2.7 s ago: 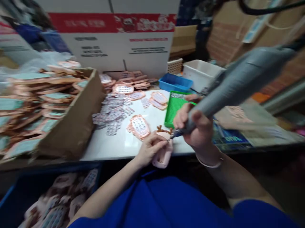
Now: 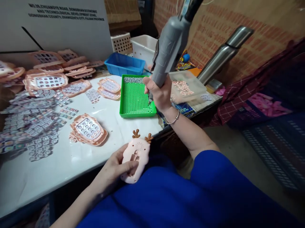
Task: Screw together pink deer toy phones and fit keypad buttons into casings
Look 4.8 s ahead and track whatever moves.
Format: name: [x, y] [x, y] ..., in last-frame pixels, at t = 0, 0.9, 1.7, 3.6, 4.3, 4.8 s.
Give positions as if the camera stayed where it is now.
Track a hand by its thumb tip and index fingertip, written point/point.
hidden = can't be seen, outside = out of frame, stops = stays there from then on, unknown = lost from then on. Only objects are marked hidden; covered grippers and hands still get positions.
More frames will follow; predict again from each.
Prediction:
grey electric screwdriver: [165, 56] [175, 54] [144, 94] hidden [163, 41] [141, 41]
pink deer toy phone: [135, 159] [120, 128] [116, 130] [114, 133] [111, 135] [90, 144]
left hand: [140, 159]/[139, 144] [120, 126]/[120, 118] [120, 127]/[115, 116] [115, 126]/[113, 115] [124, 135]/[117, 124] [105, 139]/[91, 125]
right hand: [142, 76]/[148, 71] [139, 78]/[140, 70] [104, 137]/[123, 128] unknown

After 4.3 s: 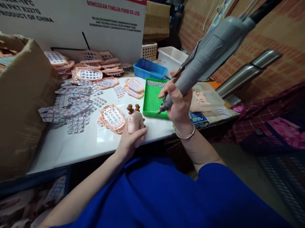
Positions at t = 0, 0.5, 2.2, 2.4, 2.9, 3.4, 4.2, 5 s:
grey electric screwdriver: [207, 58] [188, 56] hidden [152, 80] [158, 82] [167, 70] [189, 48] [189, 48]
pink deer toy phone: [136, 125] [122, 128] [140, 140] [140, 139] [141, 140] [141, 139] [119, 131] [73, 159]
left hand: [147, 127]/[141, 117] [132, 127]/[120, 114] [142, 129]/[141, 124] [142, 130]/[141, 125] [145, 129]/[143, 124] [145, 129]/[142, 124] [107, 127]/[99, 118] [84, 158]/[73, 143]
right hand: [172, 83]/[164, 75] [133, 135]/[126, 123] unknown

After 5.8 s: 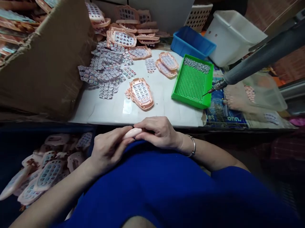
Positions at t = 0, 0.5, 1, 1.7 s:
pink deer toy phone: [133, 133] [141, 136] [154, 131] [160, 126]
left hand: [132, 139]/[139, 131] [148, 123]/[155, 121] [159, 123]/[160, 117] [169, 118]/[161, 110]
right hand: [135, 137]/[133, 130] [159, 130]/[153, 116] [223, 54]/[209, 51] unknown

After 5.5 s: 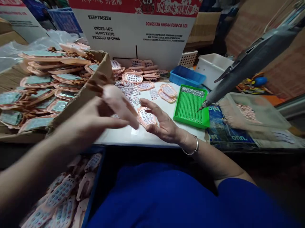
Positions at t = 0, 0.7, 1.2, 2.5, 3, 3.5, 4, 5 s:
pink deer toy phone: hidden [158, 109] [148, 114] [152, 118] [154, 121] [151, 122] [154, 129] [155, 132]
right hand: [144, 129]/[137, 102] [158, 114]/[157, 99] [143, 117]/[142, 108] [147, 129]/[149, 111] [148, 131]/[151, 112] [152, 135]/[150, 121] [155, 125]/[151, 118] [146, 145]/[151, 115]

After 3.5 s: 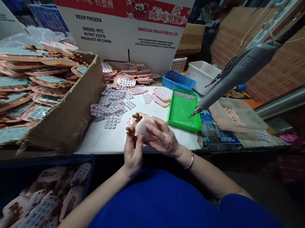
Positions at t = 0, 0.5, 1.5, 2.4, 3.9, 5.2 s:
grey electric screwdriver: [236, 73] [236, 73] [236, 73] [236, 73] [236, 73] [233, 92]
pink deer toy phone: [145, 128] [148, 135] [150, 138] [151, 146] [148, 135] [179, 143]
left hand: [141, 134]/[140, 121] [144, 141]/[143, 127] [146, 136]/[142, 132] [146, 140]/[141, 140] [146, 132]/[139, 124] [187, 137]/[179, 131]
right hand: [147, 141]/[145, 126] [150, 132]/[145, 124] [140, 152]/[145, 120] [150, 135]/[154, 138] [152, 139]/[150, 127] [205, 96]/[206, 95]

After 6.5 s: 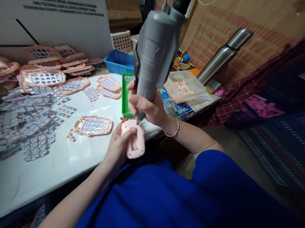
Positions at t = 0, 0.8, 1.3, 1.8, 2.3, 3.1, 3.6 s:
grey electric screwdriver: [153, 60] [168, 64] [173, 45] [135, 63] [171, 51] [167, 67] [176, 57]
pink deer toy phone: [133, 139] [134, 136] [134, 138] [133, 139] [134, 148] [124, 128] [122, 127]
left hand: [139, 127]/[132, 121] [141, 126]/[133, 122] [140, 127]/[133, 121] [138, 127]/[132, 121] [141, 139]/[136, 132] [126, 125]/[126, 118] [121, 125]/[122, 115]
right hand: [120, 95]/[125, 91] [149, 77]/[152, 74] [134, 73]/[134, 63] [97, 106]/[112, 103] [143, 75]/[148, 67] [148, 77]/[150, 73] [134, 96]/[130, 81]

